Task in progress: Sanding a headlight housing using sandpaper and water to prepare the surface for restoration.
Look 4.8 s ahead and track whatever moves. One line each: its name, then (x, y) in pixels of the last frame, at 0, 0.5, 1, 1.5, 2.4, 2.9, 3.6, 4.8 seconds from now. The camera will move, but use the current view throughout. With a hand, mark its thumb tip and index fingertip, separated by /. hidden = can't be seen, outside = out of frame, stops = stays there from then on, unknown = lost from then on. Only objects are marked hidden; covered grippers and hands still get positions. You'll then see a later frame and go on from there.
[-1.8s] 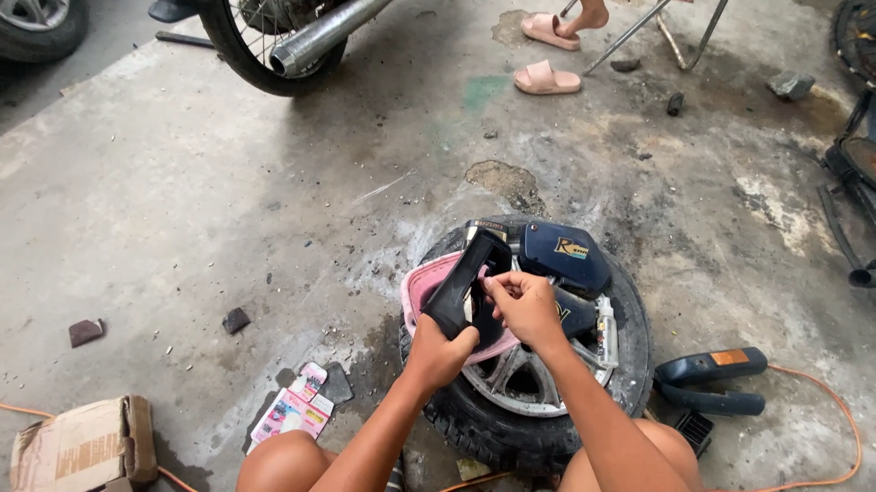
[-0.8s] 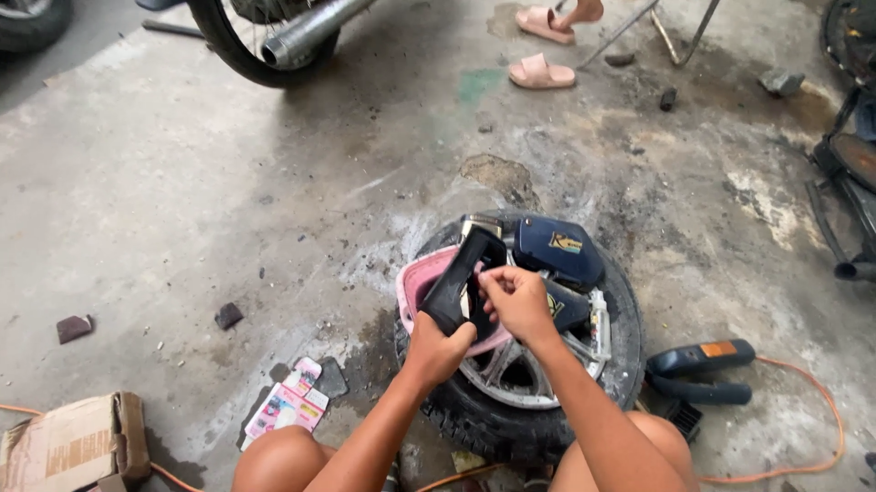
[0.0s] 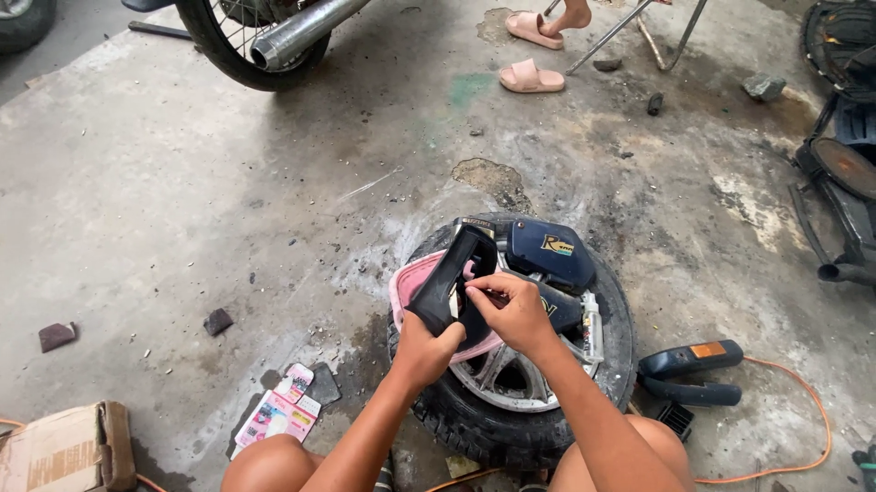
folded dark red sandpaper: (468, 287) (478, 283) (481, 280) (482, 279) (483, 279) (489, 279) (486, 281) (484, 290)
left hand: (459, 331)/(453, 332) (463, 337)/(452, 348) (464, 340)/(456, 335) (467, 339)/(457, 334) (471, 337)/(467, 328) (474, 339)/(468, 330) (480, 339)/(471, 317) (475, 340)/(468, 321)
right hand: (473, 294)/(469, 288) (480, 290)/(478, 281) (482, 285)/(480, 282) (484, 283)/(481, 285) (488, 284)/(483, 286) (494, 282)/(487, 289) (490, 282)/(482, 289) (485, 294)/(481, 302)

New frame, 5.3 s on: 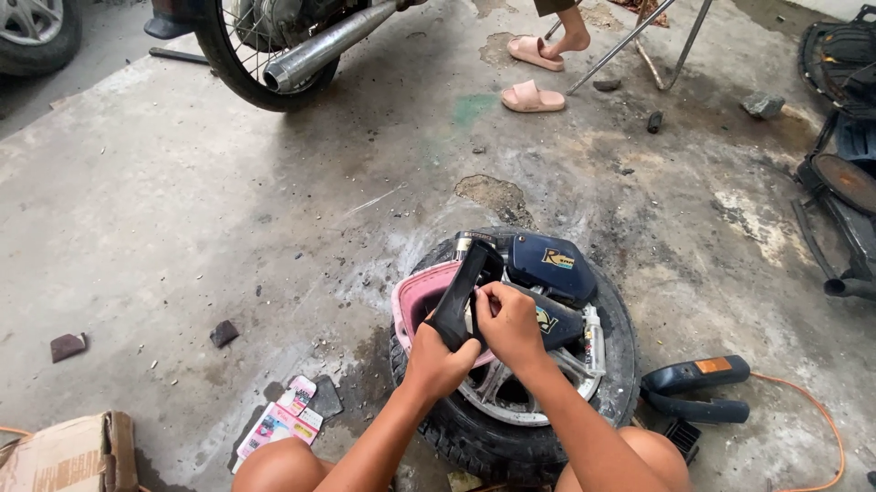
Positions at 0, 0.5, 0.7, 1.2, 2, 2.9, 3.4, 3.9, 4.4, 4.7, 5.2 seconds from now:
left hand: (476, 348)/(469, 337) (475, 346)/(468, 345) (474, 345)/(466, 346) (471, 343)/(463, 353) (475, 343)/(468, 351) (470, 340)/(458, 353) (474, 349)/(465, 332) stops
right hand: (480, 296)/(477, 304) (487, 289)/(480, 295) (481, 293)/(477, 300) (478, 296)/(475, 296) (480, 288)/(479, 286) (479, 283)/(480, 280) (483, 295)/(482, 295) stops

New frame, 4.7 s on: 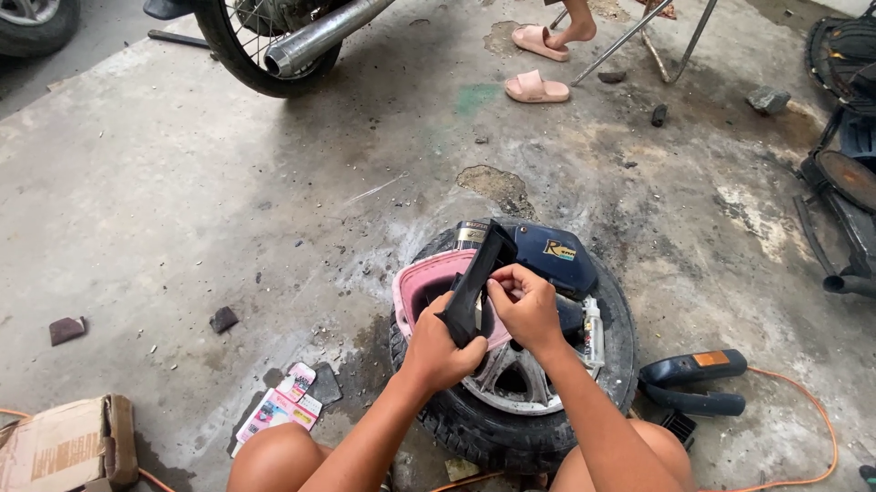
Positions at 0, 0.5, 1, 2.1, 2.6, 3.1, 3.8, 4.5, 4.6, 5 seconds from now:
right hand: (490, 285)/(487, 282) (490, 286)/(487, 283) (493, 292)/(488, 292) (495, 283)/(484, 281) (487, 291)/(483, 286) (486, 292)/(481, 293) (490, 283)/(485, 283) (486, 303)/(483, 301) (484, 299)/(484, 297) (484, 285)/(484, 281)

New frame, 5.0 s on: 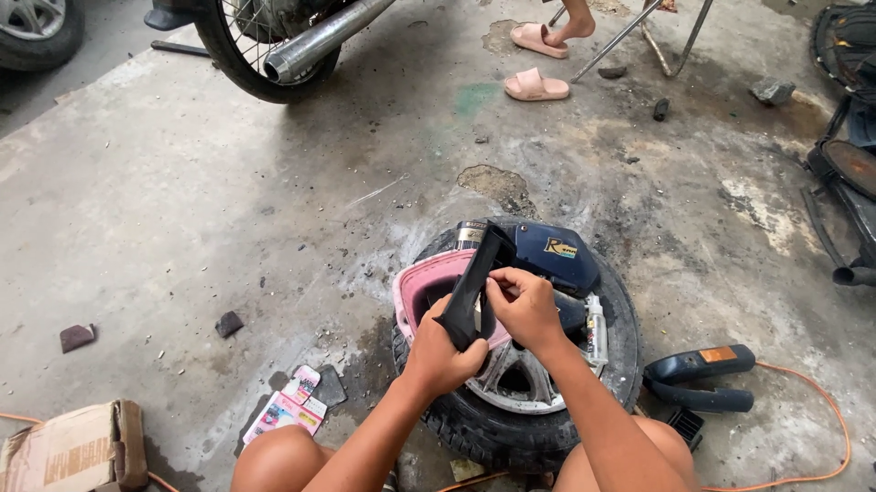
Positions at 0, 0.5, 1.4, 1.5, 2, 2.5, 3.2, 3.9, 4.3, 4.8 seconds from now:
black headlight housing: (472, 284) (473, 284) (476, 285) (475, 287) (479, 288) (482, 287) (456, 286) (453, 285) (450, 285) (444, 285)
left hand: (480, 347)/(475, 325) (481, 347)/(471, 326) (483, 349)/(474, 321) (485, 352)/(475, 325) (486, 349)/(475, 329) (481, 342)/(478, 329) (461, 337)/(452, 340) (455, 337)/(449, 333) (454, 336)/(444, 347) (450, 335)/(438, 347)
right hand: (486, 285)/(486, 281) (489, 291)/(487, 283) (490, 297)/(486, 290) (491, 297)/(487, 291) (496, 298)/(491, 293) (503, 295)/(496, 289) (476, 313)/(473, 305) (500, 368)/(492, 356) (484, 343)/(473, 331) (470, 335)/(456, 322)

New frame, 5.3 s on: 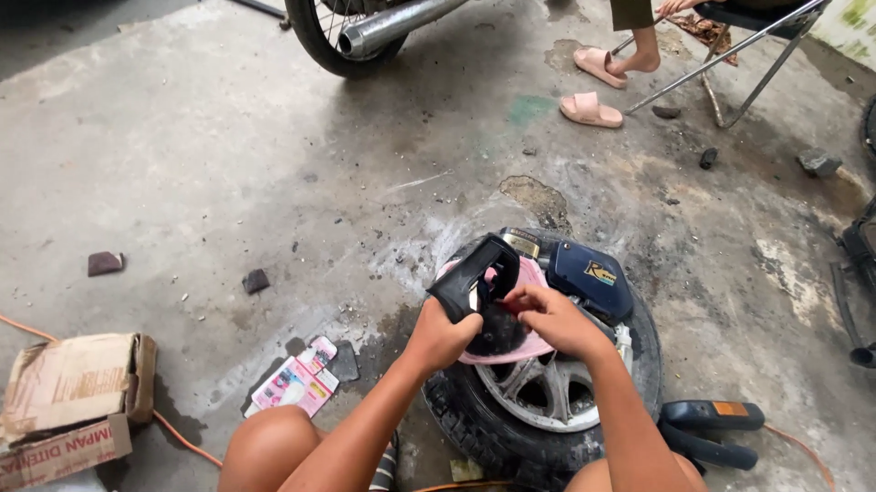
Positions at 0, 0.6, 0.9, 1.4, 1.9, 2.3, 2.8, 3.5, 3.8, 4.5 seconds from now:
black headlight housing: (474, 282) (483, 293) (481, 285) (483, 289) (489, 286) (494, 288) (505, 298) (534, 326) (539, 337) (543, 402)
folded dark red sandpaper: (513, 305) (529, 294) (514, 294) (502, 294) (505, 294) (512, 305) (522, 307) (550, 338) (563, 350) (543, 373)
left hand: (477, 316)/(459, 332) (495, 326)/(493, 321) (486, 323)/(482, 310) (487, 324)/(481, 322) (491, 328)/(484, 329) (499, 325)/(493, 326) (511, 334)/(502, 332) (537, 367)/(529, 349) (544, 380)/(534, 348) (543, 434)/(532, 420)
right hand: (523, 318)/(506, 304) (532, 304)/(515, 284) (509, 305)/(496, 280) (503, 314)/(495, 291) (509, 313)/(498, 293) (506, 314)/(501, 299) (521, 317)/(514, 304) (545, 345)/(538, 327) (559, 359)/(549, 340) (553, 389)/(543, 374)

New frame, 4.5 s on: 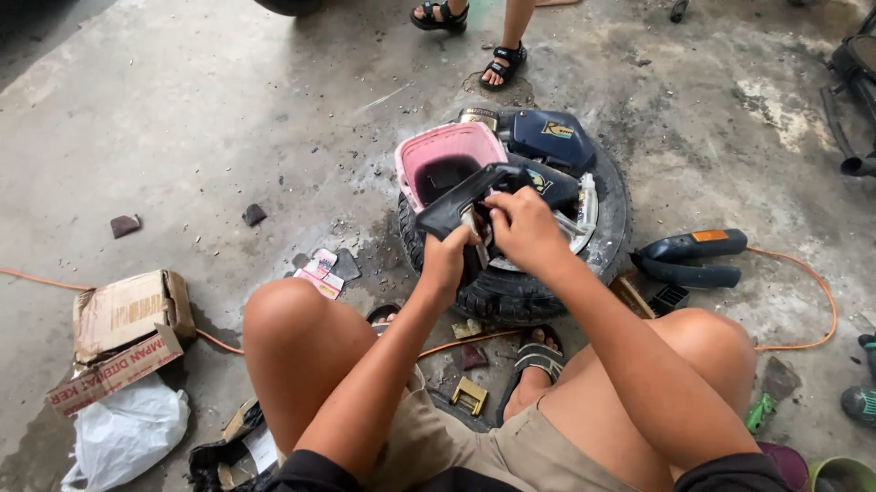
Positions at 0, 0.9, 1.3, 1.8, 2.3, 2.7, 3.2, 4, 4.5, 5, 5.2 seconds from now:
black headlight housing: (475, 213) (472, 194) (462, 189) (441, 193) (414, 183) (407, 168) (427, 179) (434, 168) (442, 171) (444, 181) (445, 184)
folded dark red sandpaper: (486, 206) (485, 199) (475, 188) (499, 170) (494, 199) (490, 217) (446, 177) (449, 167) (466, 159) (463, 170) (466, 171)
left hand: (477, 236)/(470, 231) (479, 230)/(473, 210) (456, 215)/(457, 208) (418, 198)/(434, 191) (394, 202)/(395, 201) (390, 188)/(387, 192) (421, 198)/(429, 186) (433, 179)/(435, 189) (409, 200)/(437, 180) (408, 203)/(437, 186) (411, 204)/(441, 189)
right hand: (495, 216)/(487, 208) (492, 207)/(485, 195) (479, 194)/(469, 183) (502, 151)/(498, 156) (489, 231)/(489, 228) (483, 213)/(483, 205) (453, 191)/(447, 172) (460, 180)/(451, 163) (478, 169)/(440, 160) (473, 180)/(442, 173) (478, 184)/(450, 183)

